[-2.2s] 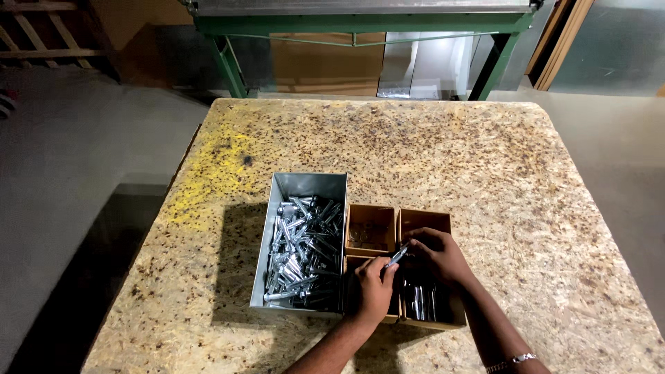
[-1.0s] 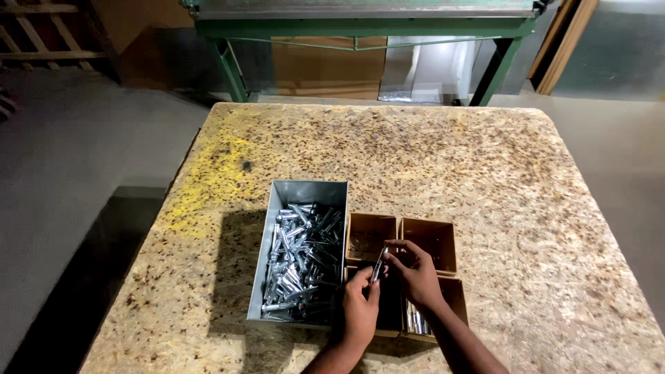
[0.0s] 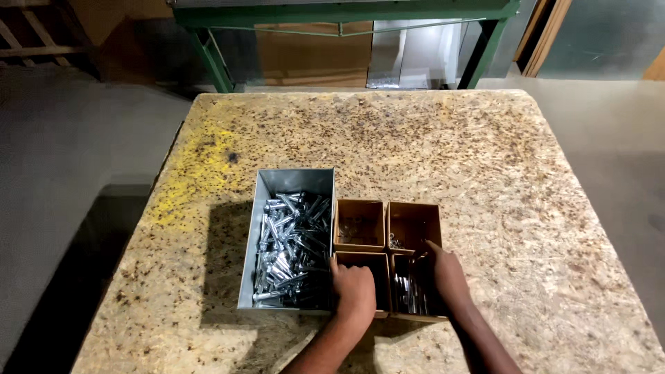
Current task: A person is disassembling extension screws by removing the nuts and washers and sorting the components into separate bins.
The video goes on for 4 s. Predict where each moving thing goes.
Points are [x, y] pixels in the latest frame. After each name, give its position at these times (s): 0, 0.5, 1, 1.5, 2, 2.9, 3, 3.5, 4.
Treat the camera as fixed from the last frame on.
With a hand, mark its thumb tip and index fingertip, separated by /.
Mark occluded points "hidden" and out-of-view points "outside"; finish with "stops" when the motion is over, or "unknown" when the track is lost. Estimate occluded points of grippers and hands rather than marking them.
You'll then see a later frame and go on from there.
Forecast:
silver expansion screw: hidden hidden hidden hidden hidden [279, 228] [290, 226] [368, 248] [391, 244]
left hand: [358, 286]/[357, 290] [343, 248]/[344, 262] [311, 251]/[309, 254] [304, 256]/[290, 242] [287, 261]/[277, 252] [289, 233]/[285, 230] [296, 226]/[291, 216] [372, 245]/[360, 229] [382, 249]/[384, 247]
right hand: [410, 266]/[416, 239] [419, 281]/[419, 287] [412, 280]/[405, 280] [367, 282]/[365, 286] [365, 287]/[367, 294] [394, 278]/[389, 271] [391, 276]/[387, 269] [368, 270]/[368, 268] [383, 260]/[383, 260]

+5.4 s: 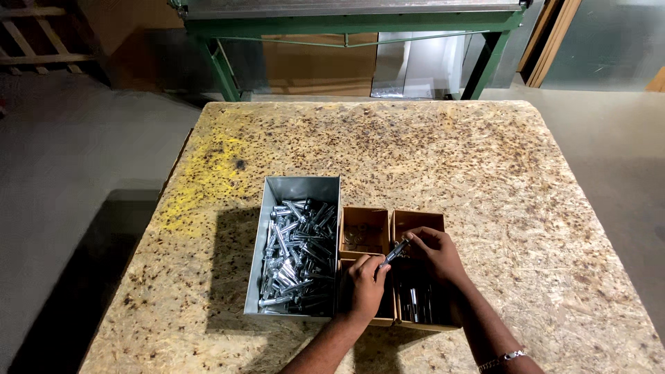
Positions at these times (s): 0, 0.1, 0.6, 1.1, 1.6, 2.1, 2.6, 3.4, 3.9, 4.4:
silver expansion screw: [396, 251] [395, 252] [395, 252] [395, 252] [396, 252] [396, 252] [397, 251] [396, 253] [385, 245] [373, 264]
left hand: [387, 267]/[385, 258] [386, 267]/[384, 258] [387, 267]/[384, 259] [387, 266]/[384, 259] [386, 267]/[384, 260] [387, 267]/[384, 261] [387, 267]/[385, 262] [391, 266]/[386, 264] [384, 262]/[381, 255] [370, 282]/[372, 285]
right hand: [407, 235]/[403, 240] [408, 238]/[401, 233] [411, 233]/[405, 239] [411, 234]/[404, 231] [409, 238]/[403, 234] [410, 233]/[404, 238] [411, 236]/[403, 234] [406, 234]/[401, 231] [407, 237]/[402, 230] [376, 238]/[373, 237]

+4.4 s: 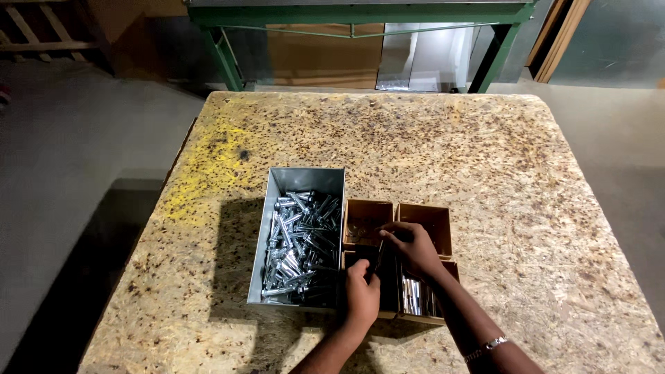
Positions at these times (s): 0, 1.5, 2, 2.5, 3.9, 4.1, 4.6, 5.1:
silver expansion screw: hidden hidden hidden hidden [326, 244] [327, 241] [343, 235] [374, 245]
left hand: [373, 275]/[375, 278] [363, 292]/[365, 306] [365, 298]/[372, 301] [378, 272]/[374, 276] [327, 252]/[328, 239] [323, 252]/[329, 245] [344, 232]/[345, 231] [376, 258]/[366, 235]
right hand: [379, 232]/[377, 230] [431, 239]/[430, 233] [411, 276]/[418, 275] [418, 290]/[407, 286] [408, 276]/[410, 274] [407, 274]/[414, 279] [407, 274]/[413, 279] [412, 289]/[406, 278]

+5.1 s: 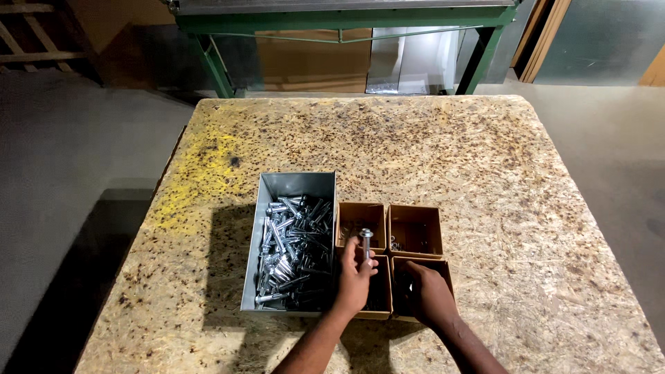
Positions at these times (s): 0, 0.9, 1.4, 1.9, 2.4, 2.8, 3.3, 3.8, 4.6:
silver expansion screw: [366, 247] [390, 252] stops
left hand: [368, 260]/[357, 238] [383, 266]/[383, 250] [385, 263]/[383, 261] [385, 264]/[382, 263] stops
right hand: [404, 290]/[398, 279] [400, 238]/[401, 245] [405, 235]/[397, 230] [401, 233]/[404, 242] [403, 232]/[398, 236] [401, 232]/[405, 241] [403, 238]/[402, 231] [402, 235]/[407, 229] [407, 243]/[398, 234]

